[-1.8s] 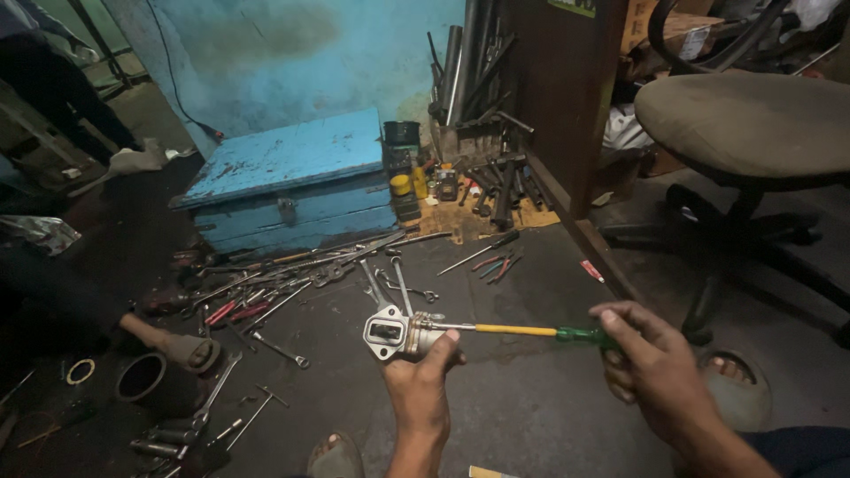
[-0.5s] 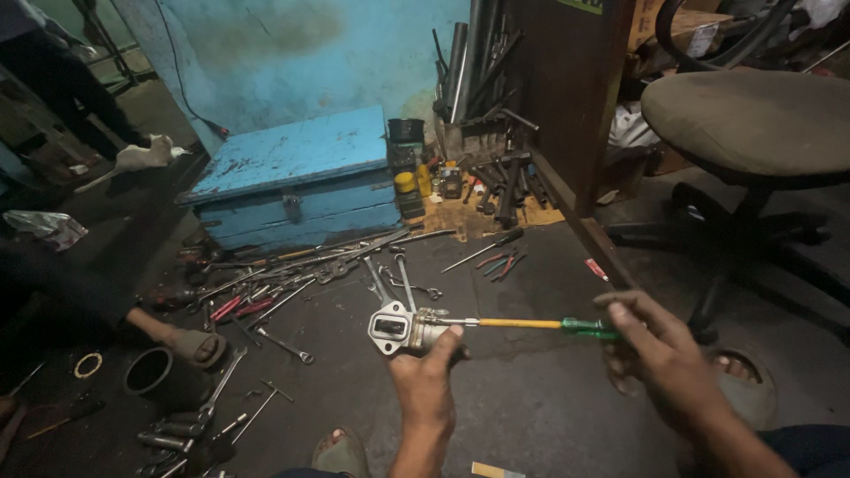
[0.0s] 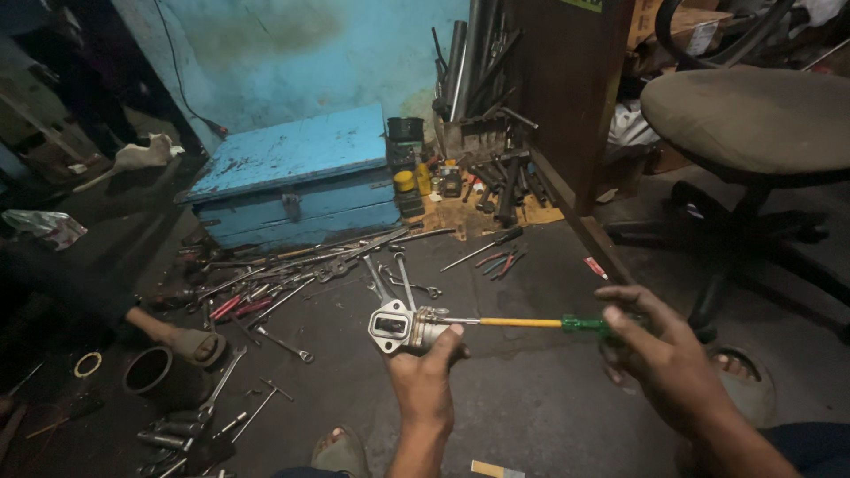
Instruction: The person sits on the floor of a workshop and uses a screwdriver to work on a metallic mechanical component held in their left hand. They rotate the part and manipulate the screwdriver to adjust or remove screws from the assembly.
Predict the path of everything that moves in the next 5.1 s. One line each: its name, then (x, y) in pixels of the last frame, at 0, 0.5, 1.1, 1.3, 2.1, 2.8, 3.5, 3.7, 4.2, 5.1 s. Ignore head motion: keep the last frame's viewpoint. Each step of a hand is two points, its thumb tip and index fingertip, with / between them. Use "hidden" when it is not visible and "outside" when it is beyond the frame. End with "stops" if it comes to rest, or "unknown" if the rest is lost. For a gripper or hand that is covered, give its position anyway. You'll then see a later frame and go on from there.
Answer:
silver metal pump assembly: (409, 329) (411, 328) (411, 327) (407, 327) (407, 329) (408, 329) (410, 325) (419, 325) (416, 323) (429, 320)
left hand: (454, 328)/(439, 322) (455, 329)/(443, 323) (456, 330)/(452, 331) (453, 329)/(444, 327) (450, 330)/(444, 328) (452, 327)/(437, 320) (453, 330)/(446, 328) (463, 333)/(428, 315) (461, 334)/(434, 317) (478, 337)/(437, 307)
right hand: (610, 319)/(598, 302) (611, 318)/(597, 299) (606, 328)/(599, 310) (621, 311)/(595, 322) (604, 338)/(600, 309) (609, 321)/(598, 307) (617, 318)/(603, 315) (615, 324)/(611, 300) (607, 344)/(604, 311) (587, 342)/(580, 330)

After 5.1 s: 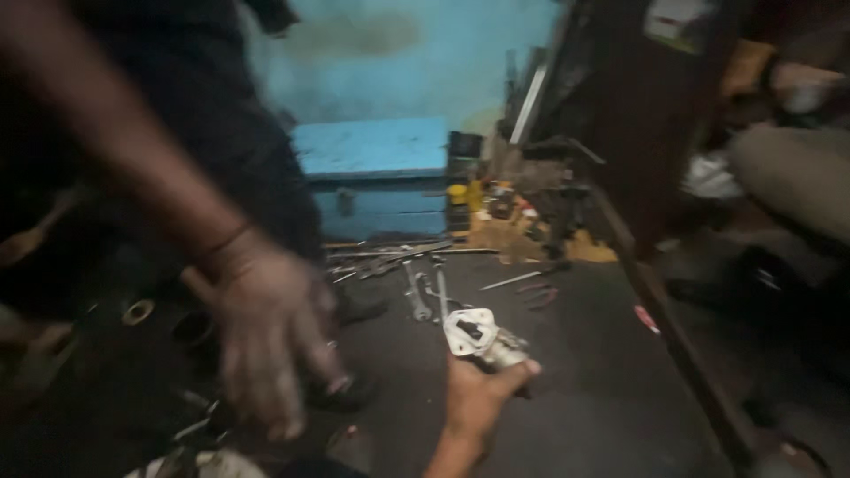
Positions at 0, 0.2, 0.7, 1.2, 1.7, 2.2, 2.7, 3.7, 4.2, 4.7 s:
silver metal pump assembly: (485, 340) (497, 341) (481, 342) (487, 344) (481, 339) (479, 339) (489, 343) (523, 351) (520, 355) (570, 397)
yellow screwdriver with green handle: hidden hidden (622, 420) (622, 414) (608, 420) (596, 427) (600, 439) (595, 439) (629, 451) (640, 432)
left hand: (533, 368)/(494, 329) (541, 370)/(488, 324) (538, 360)/(484, 326) (540, 375)/(473, 317) (530, 369)/(464, 314) (528, 368)/(461, 314) (540, 372)/(471, 314) (566, 391)/(506, 319) (570, 394)/(504, 324) (618, 434)/(556, 360)
right hand: (646, 397)/(639, 383) (655, 414)/(648, 392) (658, 455)/(641, 419) (654, 454)/(643, 422) (636, 454)/(633, 427) (621, 460)/(618, 437) (607, 460)/(623, 472) (594, 448)/(600, 469) (611, 458)/(631, 468) (598, 422)/(601, 409)

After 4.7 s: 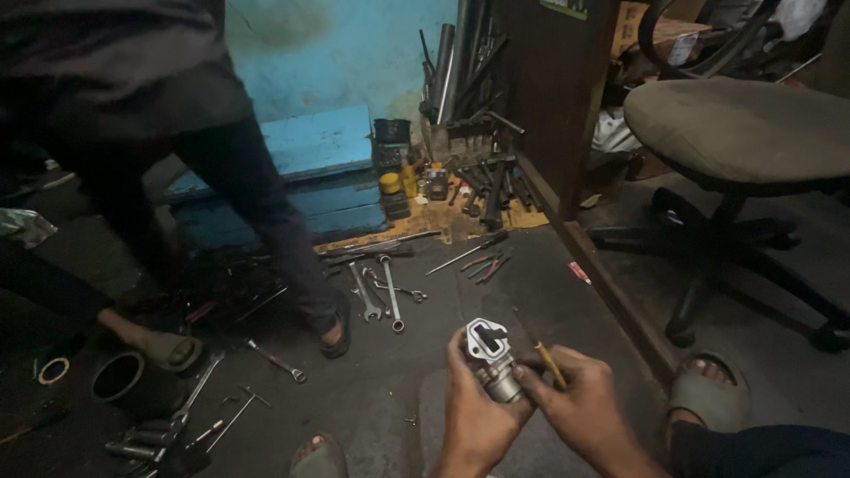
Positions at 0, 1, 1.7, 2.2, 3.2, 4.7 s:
silver metal pump assembly: (491, 358) (287, 280) (103, 457) (270, 395) (348, 333) (362, 332)
yellow screwdriver with green handle: (559, 377) (515, 319) (425, 297) (470, 388) (487, 363) (448, 393)
left hand: (536, 384)/(476, 326) (354, 290)/(293, 267) (317, 396)/(249, 342) (388, 427)/(306, 354) (326, 332)/(347, 318) (354, 311)/(372, 309)
right hand: (522, 376)/(524, 363) (494, 336)/(501, 337) (418, 309)/(416, 302) (462, 394)/(458, 398) (513, 407)/(502, 392) (471, 431)/(459, 392)

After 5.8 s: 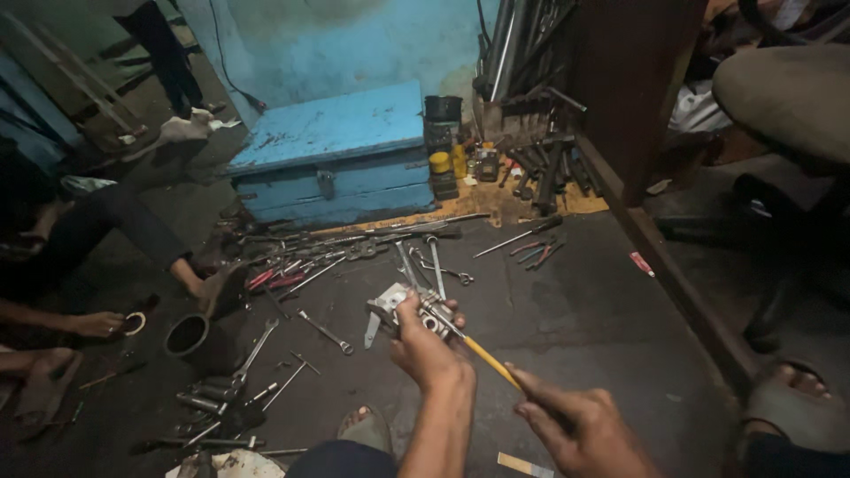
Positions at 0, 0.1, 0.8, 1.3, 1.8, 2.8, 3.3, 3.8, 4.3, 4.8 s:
silver metal pump assembly: (414, 316) (416, 316) (397, 312) (400, 315) (402, 320) (409, 305) (403, 295) (412, 317) stops
yellow screwdriver with green handle: (506, 374) (506, 372) (498, 383) (494, 371) (501, 398) (528, 355) (526, 366) (525, 375) (528, 376) (523, 386)
left hand: (409, 297)/(419, 295) (410, 297)/(419, 296) (385, 293)/(392, 285) (390, 295)/(398, 293) (388, 303)/(397, 298) (415, 290)/(422, 276) (372, 265)/(408, 258) (423, 296)/(426, 288) (426, 302)/(416, 287) (397, 296)/(412, 284)
right hand: (519, 407)/(511, 362) (521, 413)/(510, 366) (524, 399)/(494, 380) (525, 419)/(499, 373) (519, 422)/(488, 386) (573, 388)/(554, 364) unknown

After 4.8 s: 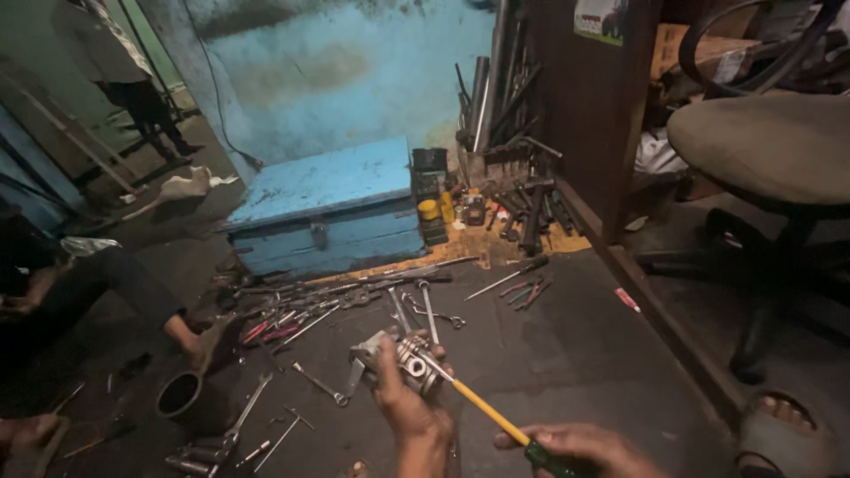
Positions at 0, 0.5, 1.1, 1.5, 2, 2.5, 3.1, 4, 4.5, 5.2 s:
yellow screwdriver with green handle: (509, 428) (494, 399) (510, 428) (504, 426) (506, 428) (512, 420) (515, 414) (509, 421) (511, 418) (605, 360)
left hand: (385, 345)/(398, 333) (400, 331)/(413, 326) (393, 346)/(411, 332) (395, 350)/(392, 335) (398, 352)/(397, 339) (401, 345)/(400, 333) (401, 344)/(407, 337) (396, 349)/(394, 336) (399, 347)/(396, 335) (373, 350)/(380, 340)
right hand: (541, 436)/(524, 424) (507, 407)/(496, 375) (546, 436)/(502, 421) (524, 456)/(502, 401) (546, 435)/(528, 429) (537, 439)/(527, 430) (539, 447)/(532, 415) (529, 449)/(535, 412) (535, 441)/(536, 426) (640, 365)/(602, 368)

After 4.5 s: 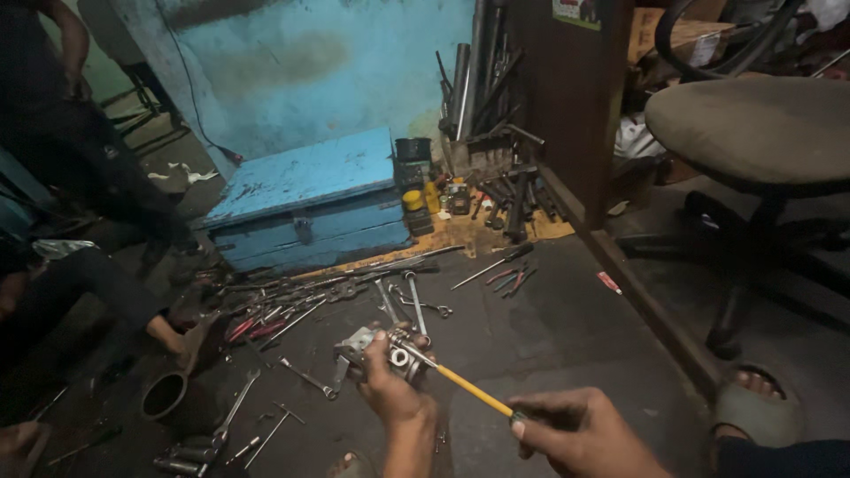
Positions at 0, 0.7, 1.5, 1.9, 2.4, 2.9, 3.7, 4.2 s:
yellow screwdriver with green handle: (493, 402) (580, 340) (532, 357) (484, 411) (483, 427) (486, 409) stops
left hand: (380, 336)/(377, 325) (354, 341)/(361, 330) (378, 334)/(389, 322) (363, 342)/(375, 328) (374, 343)/(379, 327) (375, 341)/(380, 325) (369, 343)/(376, 328) (366, 341)/(373, 330)
right hand: (517, 423)/(517, 409) (613, 344)/(578, 348) (559, 386)/(550, 368) (513, 448)/(499, 415) (509, 448)/(486, 439) (506, 450)/(486, 403) (511, 433)/(525, 416) (546, 416)/(513, 415)

